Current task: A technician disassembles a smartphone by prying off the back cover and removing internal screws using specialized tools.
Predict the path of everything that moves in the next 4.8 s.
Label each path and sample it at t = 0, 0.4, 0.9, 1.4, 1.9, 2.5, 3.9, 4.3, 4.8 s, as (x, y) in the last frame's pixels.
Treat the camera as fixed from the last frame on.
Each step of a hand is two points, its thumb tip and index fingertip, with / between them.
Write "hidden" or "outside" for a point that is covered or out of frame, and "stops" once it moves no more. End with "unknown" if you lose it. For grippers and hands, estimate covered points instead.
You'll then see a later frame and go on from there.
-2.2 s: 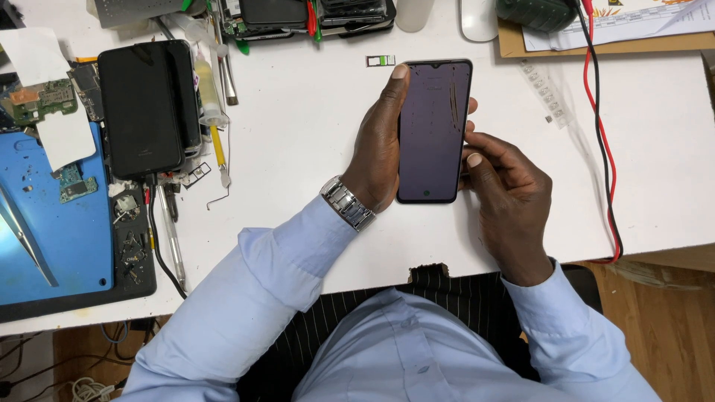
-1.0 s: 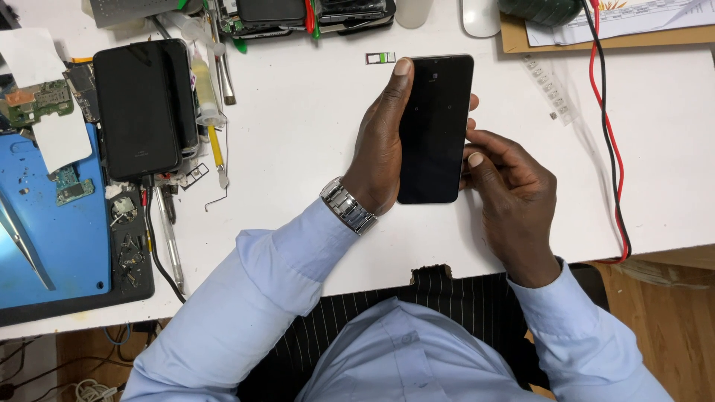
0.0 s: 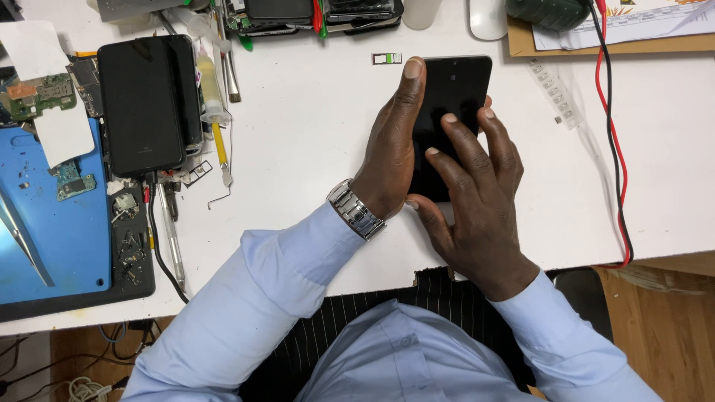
black smartphone: (449, 128) (460, 135) (456, 134) (443, 128) (438, 125) (424, 116) (454, 135) (445, 137) (445, 143)
left hand: (411, 64)/(460, 72) (424, 71)/(474, 72) (416, 72)/(429, 62) (394, 57)/(469, 87) (388, 51)/(470, 80) (375, 55)/(387, 41) (439, 75)/(477, 76) (335, 97)/(329, 80) outside
right hand: (411, 199)/(430, 154) (415, 193)/(429, 145) (414, 191)/(432, 141) (439, 184)/(451, 157) (465, 174)/(507, 135) (454, 184)/(475, 146) (464, 153)/(483, 114) (471, 151)/(492, 115) (467, 154)/(480, 120)

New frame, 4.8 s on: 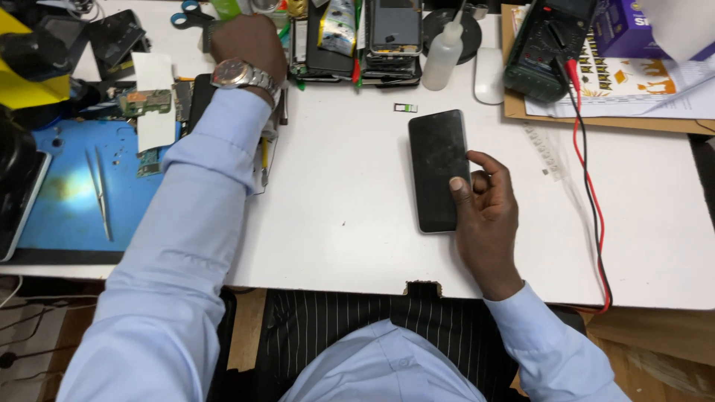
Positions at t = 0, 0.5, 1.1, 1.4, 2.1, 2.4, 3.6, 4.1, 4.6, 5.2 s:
black smartphone: (439, 171) (427, 172) (440, 163) (429, 166) (421, 152) (421, 181) (404, 138) (394, 128) stops
green plastic pry tool: hidden hidden (486, 187) (482, 192) (527, 186) (553, 169) (478, 201) (483, 147) (484, 152) (485, 158)
left hand: (268, 51)/(267, 52) (277, 14)/(263, 42) (448, 118)/(441, 90) (444, 142)/(428, 115) (431, 168)/(446, 130) (434, 131)/(464, 128) (420, 123)/(409, 134) (413, 116)/(402, 108) (413, 112)/(399, 109) (409, 112)/(398, 98)
right hand: (455, 180)/(468, 156) (447, 181)/(463, 152) (453, 183)/(472, 160) (441, 190)/(462, 168) (517, 174)/(507, 150) (533, 154)/(518, 151) (438, 181)/(445, 168) (440, 155)/(437, 153) (436, 160)/(434, 161) (437, 163)/(434, 165)

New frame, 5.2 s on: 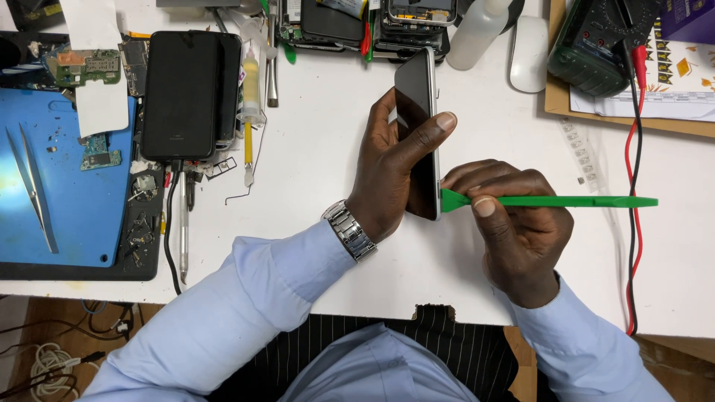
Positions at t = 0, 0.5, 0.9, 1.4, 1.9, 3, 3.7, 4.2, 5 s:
black smartphone: (419, 134) (419, 134) (417, 133) (415, 135) (415, 136) (461, 176) (455, 157) (467, 195) (462, 216)
green plastic pry tool: (549, 201) (547, 199) (547, 198) (548, 196) (547, 193) (623, 185) (641, 195) (623, 147) (593, 136)
left hand: (446, 121)/(424, 91) (449, 122)/(423, 90) (447, 121)/(413, 85) (449, 124)/(400, 83) (451, 125)/(405, 83) (495, 174)/(460, 114) (496, 182)/(444, 110) (493, 234)/(473, 149) (474, 253)/(507, 147)
right hand: (481, 199)/(475, 196) (478, 195)/(476, 196) (476, 191)/(478, 190) (473, 187)/(479, 187) (472, 184)/(480, 185) (547, 150)/(552, 151) (554, 171)/(558, 166) (541, 156)/(540, 158) (538, 169)/(525, 173)

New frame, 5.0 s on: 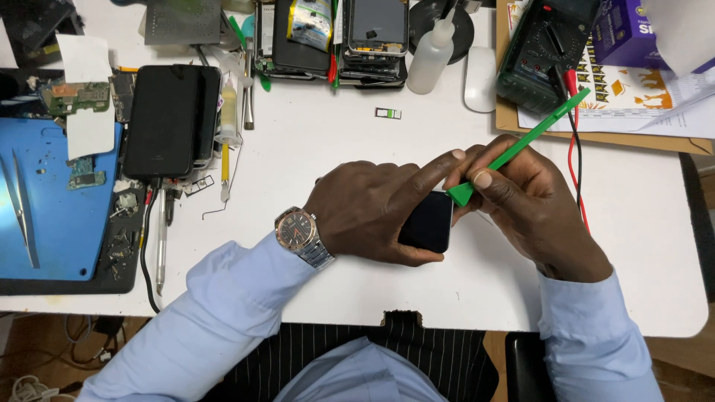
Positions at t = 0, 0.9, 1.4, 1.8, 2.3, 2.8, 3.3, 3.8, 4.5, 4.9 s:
black smartphone: (422, 221) (401, 202) (386, 185) (369, 173) (366, 178) (386, 205) (392, 218) (386, 197) (358, 161) (353, 152)
green plastic pry tool: (521, 143) (485, 148) (480, 145) (481, 147) (463, 175) (485, 166) (499, 158) (484, 170) (465, 190) (466, 201)
left hand: (438, 256)/(453, 157) (404, 243)/(403, 175) (387, 228)/(373, 132) (362, 146)/(340, 97) (348, 95)/(344, 114) (387, 125)/(380, 141) (406, 140)/(394, 152) (383, 120)/(370, 137) (382, 116)/(335, 92) (348, 98)/(320, 90)
right hand: (478, 173)/(470, 179) (451, 181)/(446, 184) (444, 176)/(438, 180) (441, 176)/(435, 177) (412, 190)/(410, 184) (430, 175)/(430, 169) (440, 164)/(438, 161) (424, 177)/(421, 178) (413, 192)/(410, 192) (405, 204)/(404, 205)

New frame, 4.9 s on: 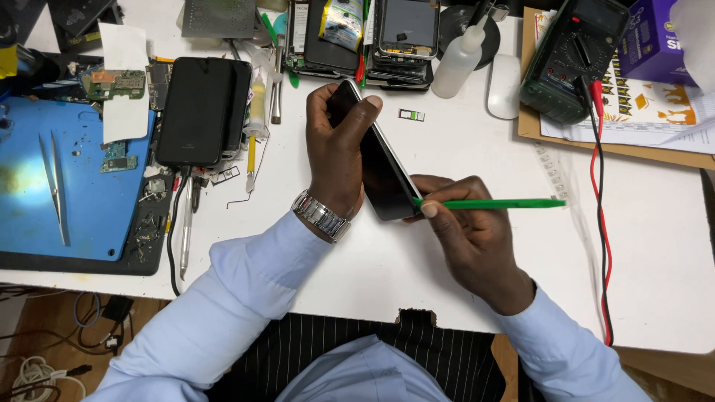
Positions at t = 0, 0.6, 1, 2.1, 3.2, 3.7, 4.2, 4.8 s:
black smartphone: (375, 152) (386, 153) (412, 145) (416, 158) (410, 141) (414, 145) (413, 146) (418, 153)
phone back cover with silver rim: hidden hidden hidden (425, 156) (414, 135) (420, 143) (421, 145) (427, 149)
green plastic pry tool: (489, 204) (430, 195) (455, 199) (480, 142) (472, 132) stops
left hand: (376, 100)/(348, 90) (370, 102)/(357, 96) (433, 150)/(384, 82) (424, 172)/(411, 79) (420, 149)/(395, 70) (423, 160)/(405, 72) (421, 160)/(404, 71) (427, 167)/(412, 76)
right hand: (426, 205)/(425, 206) (433, 204)/(419, 184) (449, 201)/(428, 179) (475, 164)/(471, 160) (408, 181)/(419, 124) (410, 195)/(423, 126) (410, 196)/(423, 124) (418, 198)/(426, 123)

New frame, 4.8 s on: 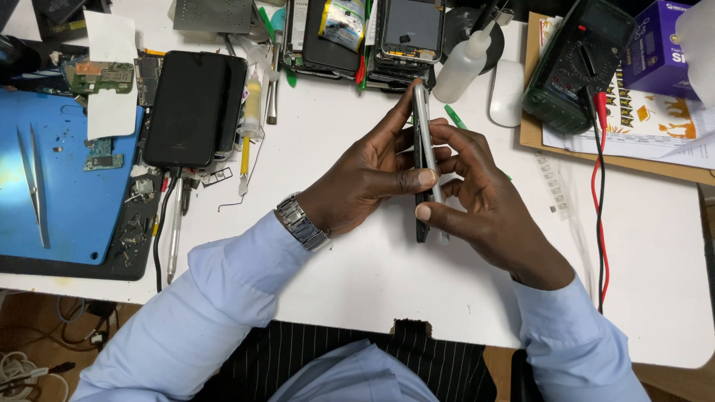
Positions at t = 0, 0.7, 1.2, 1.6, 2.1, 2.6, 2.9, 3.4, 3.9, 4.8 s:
black smartphone: (420, 163) (417, 165) (417, 166) (415, 165) (415, 166) (399, 160) (395, 156) (392, 153) (396, 154) (390, 147)
phone back cover with silver rim: (430, 160) (433, 161) (434, 164) (431, 163) (432, 163) (439, 155) (449, 149) (466, 148) (467, 160) (440, 189)
left hand: (430, 180)/(417, 82) (430, 179)/(420, 86) (429, 182)/(423, 91) (427, 179)/(421, 91) (425, 179)/(418, 91) (424, 165)/(423, 98) (410, 158)/(418, 118) (399, 147)/(415, 118) (401, 145)/(411, 123) (390, 137)/(408, 114)
right hand: (419, 210)/(429, 132) (421, 206)/(427, 129) (418, 209)/(427, 131) (422, 207)/(425, 132) (423, 206)/(426, 131) (429, 193)/(435, 120) (447, 179)/(441, 115) (464, 165)/(466, 113) (469, 148)/(501, 94) (441, 176)/(462, 121)

